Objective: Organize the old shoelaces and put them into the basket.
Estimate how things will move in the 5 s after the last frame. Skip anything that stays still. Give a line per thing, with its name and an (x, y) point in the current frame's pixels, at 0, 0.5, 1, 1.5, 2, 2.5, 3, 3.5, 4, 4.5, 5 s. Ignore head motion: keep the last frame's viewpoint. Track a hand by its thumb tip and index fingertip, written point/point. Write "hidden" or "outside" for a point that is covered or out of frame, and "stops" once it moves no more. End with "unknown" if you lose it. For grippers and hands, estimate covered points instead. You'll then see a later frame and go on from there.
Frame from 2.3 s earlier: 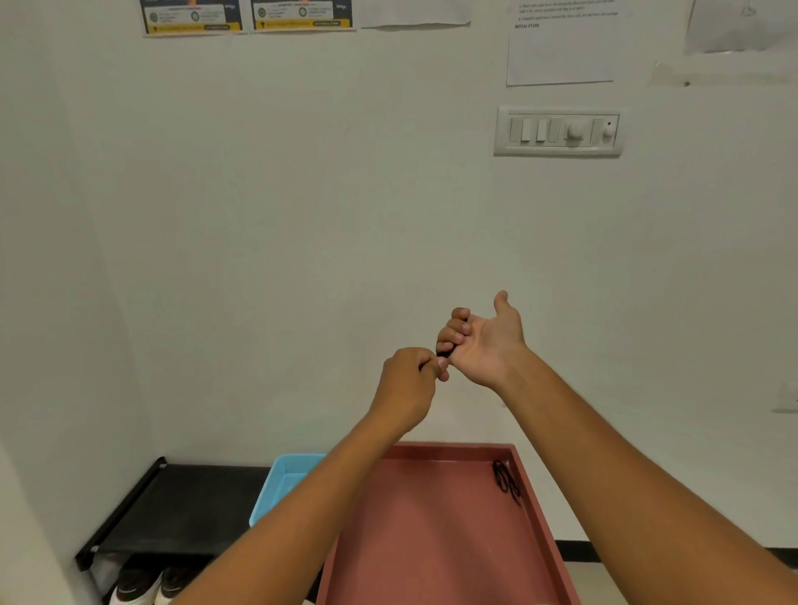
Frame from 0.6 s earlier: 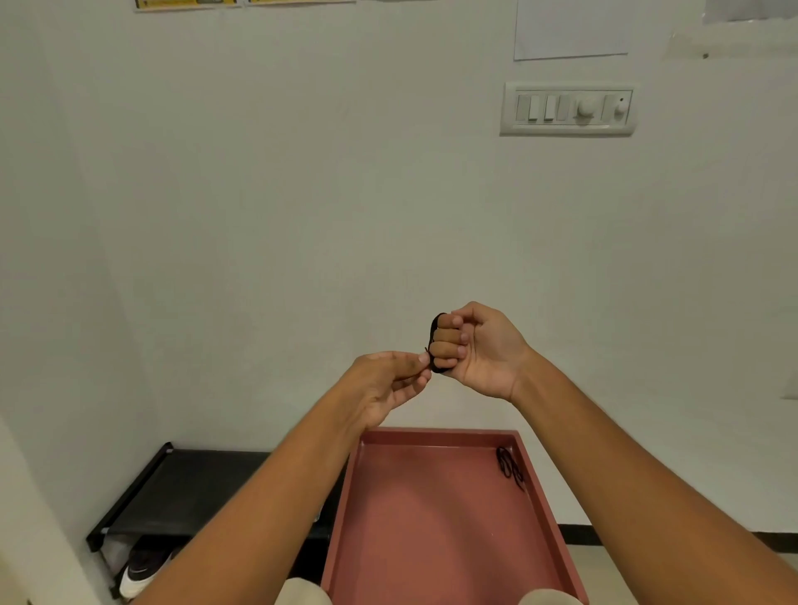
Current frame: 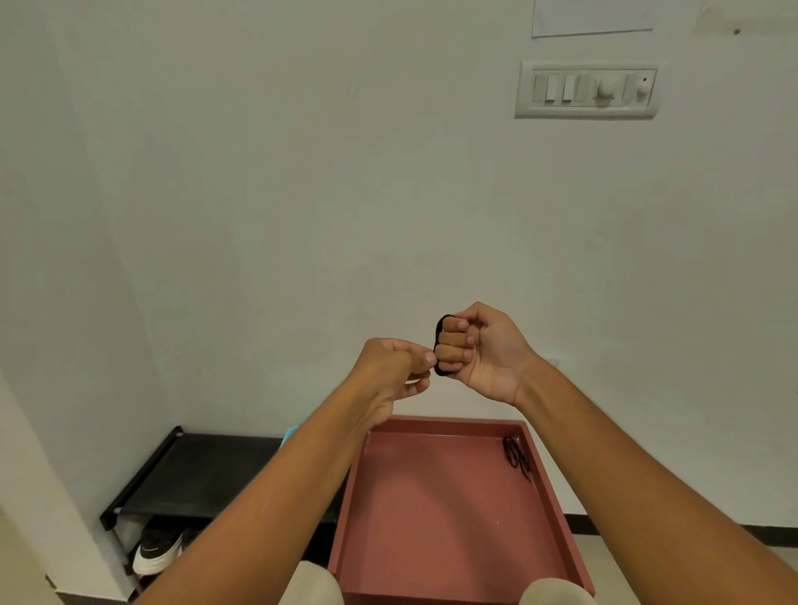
black shoelace: (438, 343) (431, 357) (425, 356) (417, 367) (390, 385) (327, 407) (293, 439) (285, 466) (283, 485) stops
left hand: (432, 362)/(431, 362) (420, 370)/(427, 374) (412, 372)/(421, 377) (403, 375)/(416, 373) (367, 397)/(379, 401) (317, 426)/(328, 424) (283, 454)/(288, 457) (275, 478)/(274, 489) (261, 477)/(263, 476) (259, 483)/(260, 478) (260, 484)/(259, 477)
right hand: (454, 324)/(467, 332) (443, 335)/(453, 338) (435, 338)/(446, 341) (432, 352)/(427, 352) (398, 392)/(388, 386) (340, 409)/(342, 401) (303, 442)/(302, 434) (295, 468)/(293, 462) (294, 487)/(288, 479) (297, 490)/(299, 482) (294, 502)/(298, 490)

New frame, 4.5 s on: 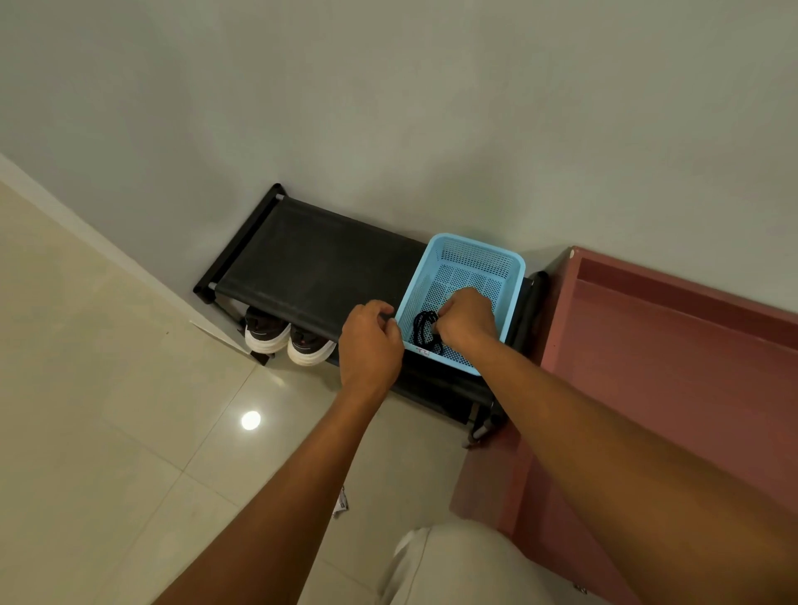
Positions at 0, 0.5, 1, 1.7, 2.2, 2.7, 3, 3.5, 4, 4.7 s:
left hand: (388, 319)/(389, 309) (388, 319)/(388, 306) (439, 308)/(414, 265) outside outside outside outside outside unknown
right hand: (438, 331)/(442, 320) (431, 347)/(438, 330) (498, 282)/(510, 261) outside outside outside outside unknown

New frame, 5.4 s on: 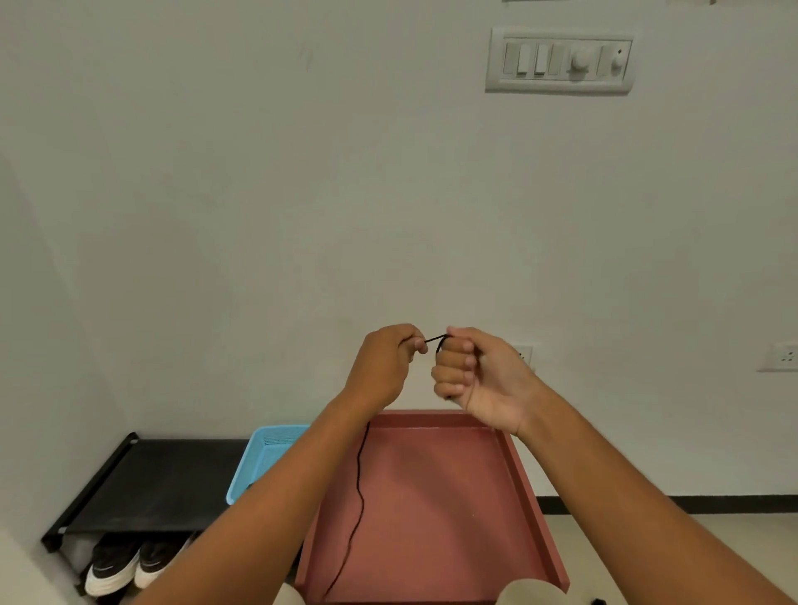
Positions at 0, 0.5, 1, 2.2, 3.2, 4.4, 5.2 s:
black shoelace: (399, 349) (454, 353) (451, 321) (481, 331) (462, 349) (410, 394) (407, 393)
left hand: (409, 341)/(424, 356) (433, 336)/(441, 350) (417, 351)/(430, 369) (431, 389)/(446, 393) (420, 387)/(429, 396) (410, 386)/(415, 389) (387, 379)/(402, 385)
right hand: (445, 333)/(471, 352) (454, 326)/(447, 357) (461, 307)/(476, 322) (484, 302)/(476, 311) (469, 318)/(456, 327) (417, 364)/(428, 375) (415, 379)/(408, 396)

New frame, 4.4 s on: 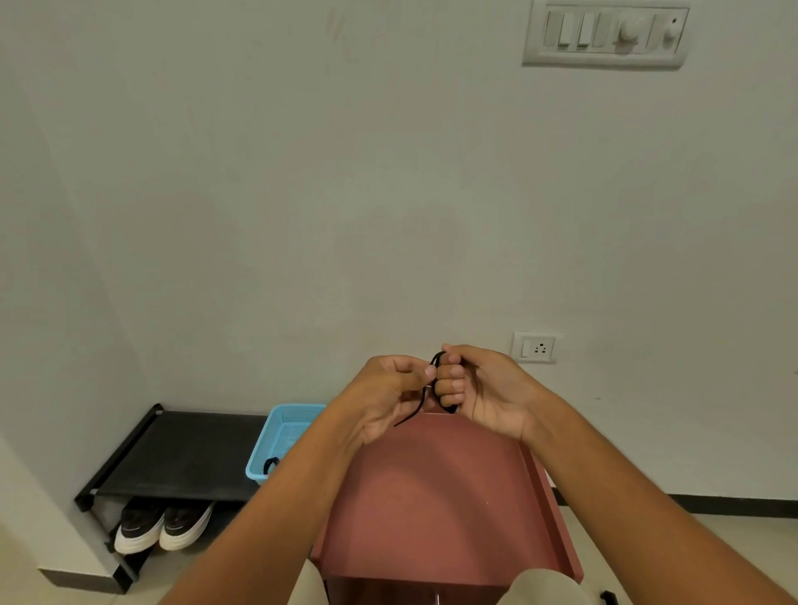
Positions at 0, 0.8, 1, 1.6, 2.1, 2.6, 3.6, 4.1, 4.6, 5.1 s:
black shoelace: (434, 380) (430, 380) (424, 381) (390, 394) (352, 404) (306, 421) (293, 470) stops
left hand: (433, 372)/(437, 375) (409, 365)/(424, 372) (402, 367)/(421, 374) (374, 390)/(379, 392) (335, 404)/(340, 402) (291, 427)/(297, 425) (259, 437)/(266, 432) (259, 438)/(265, 433) (258, 410)/(243, 385) (238, 372)/(205, 330)
right hand: (441, 351)/(453, 363) (438, 365)/(430, 383) (434, 370)/(425, 378) (401, 379)/(393, 387) (359, 399)/(355, 406) (312, 414)/(310, 416) (291, 466)/(290, 465) (293, 468)/(287, 452) (284, 393)/(293, 361) (275, 342)/(289, 289)

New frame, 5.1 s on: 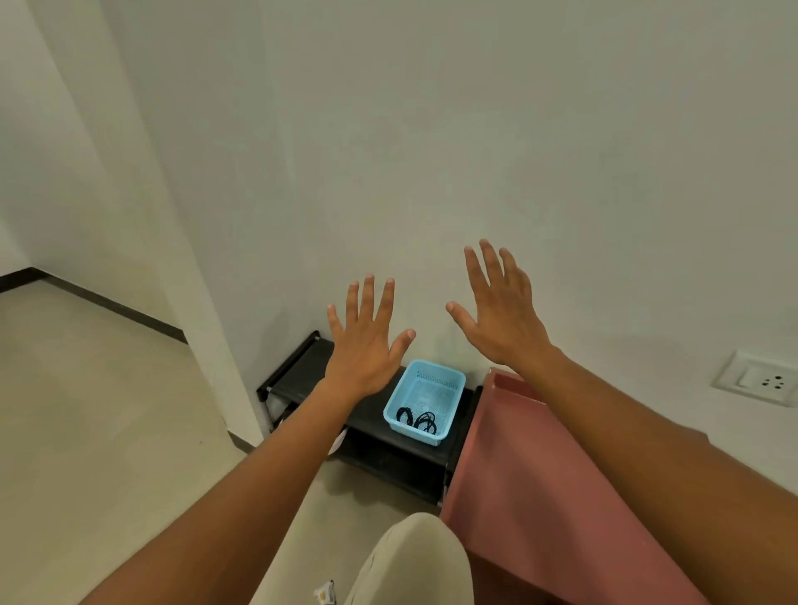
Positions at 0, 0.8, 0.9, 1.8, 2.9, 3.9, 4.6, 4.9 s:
red and black pen: hidden (267, 602) (267, 602) (267, 602) outside (291, 462) (384, 359) (385, 364)
small white packet: (325, 594) (325, 594) (325, 594) (325, 594) (320, 549) (329, 445) (426, 371) (425, 380)
left hand: (410, 327)/(386, 278) (351, 338)/(332, 310) (337, 340)/(317, 315) (256, 523)/(229, 514) outside (289, 486)/(285, 495) (380, 376)/(378, 383) (381, 379)/(378, 385)
right hand: (450, 303)/(472, 250) (381, 321)/(390, 282) (367, 321)/(375, 284) (298, 537)/(288, 499) (324, 546)/(319, 543) (330, 447)/(321, 435) (424, 369)/(424, 362) (425, 381)/(424, 373)

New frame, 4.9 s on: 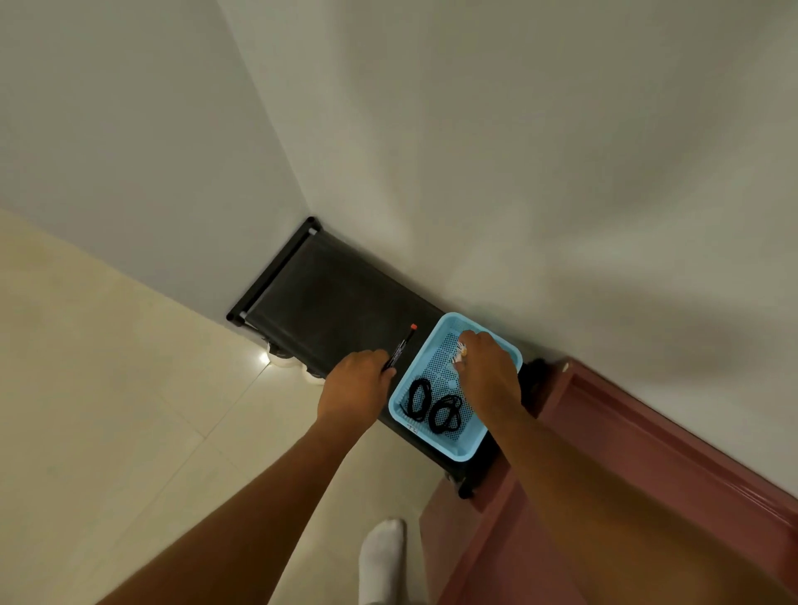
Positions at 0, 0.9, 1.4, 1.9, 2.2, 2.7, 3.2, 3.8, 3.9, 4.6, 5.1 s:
red and black pen: (398, 351) (442, 353) (479, 369) (468, 358) (462, 366) stops
left hand: (391, 364)/(386, 365) (434, 361)/(427, 362) (455, 373)/(457, 369) (450, 371)/(448, 366) (474, 375)/(463, 358) (718, 538)/(728, 461) outside outside outside outside outside
right hand: (459, 360)/(461, 344) (498, 356)/(499, 336) (537, 358)/(533, 341) (538, 366)/(534, 351) (552, 385)/(556, 366) (781, 541)/outside outside outside outside outside outside

